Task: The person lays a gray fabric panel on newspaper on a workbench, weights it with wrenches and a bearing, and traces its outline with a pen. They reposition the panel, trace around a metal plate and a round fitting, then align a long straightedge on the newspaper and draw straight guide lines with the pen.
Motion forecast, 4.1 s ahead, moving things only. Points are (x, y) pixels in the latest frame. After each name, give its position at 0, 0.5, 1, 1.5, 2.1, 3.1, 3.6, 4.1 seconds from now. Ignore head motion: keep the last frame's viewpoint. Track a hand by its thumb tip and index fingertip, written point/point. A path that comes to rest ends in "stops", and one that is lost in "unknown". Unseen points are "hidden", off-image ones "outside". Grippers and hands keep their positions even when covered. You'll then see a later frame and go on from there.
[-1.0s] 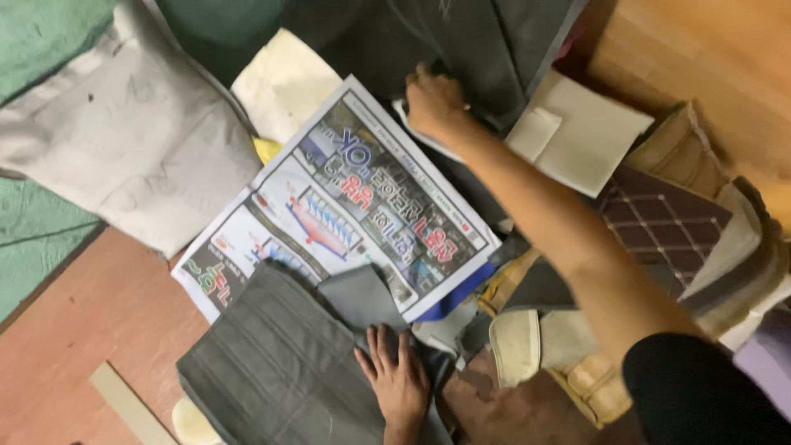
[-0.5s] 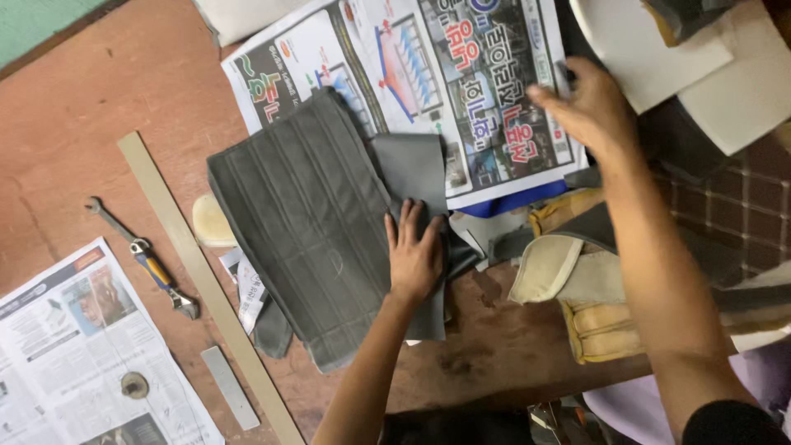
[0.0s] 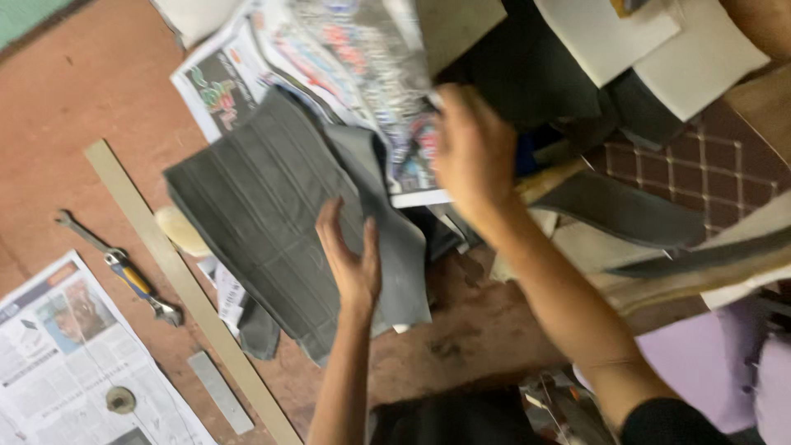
gray stitched fabric panel: (269, 216) (269, 216) (269, 216) (317, 228) (356, 212) hidden hidden (194, 122)
plain gray fabric strip: (393, 235) (393, 235) (372, 223) (447, 181) (451, 159) (454, 186) (455, 174) (455, 174)
newspaper with colorful ads: (340, 80) (377, 101) (381, 86) stops
left hand: (373, 222)/(340, 200) (417, 243)/(368, 202) (387, 242)/(374, 220) (282, 287)/(246, 284) (325, 290)/(310, 250) (457, 163)/(445, 111) (320, 269)/(313, 250) (251, 427)/(233, 417)
right hand: (442, 119)/(442, 99) (473, 89)/(483, 83) (444, 186)/(459, 162) (482, 184)/(489, 167) (408, 240)/(412, 228) unknown

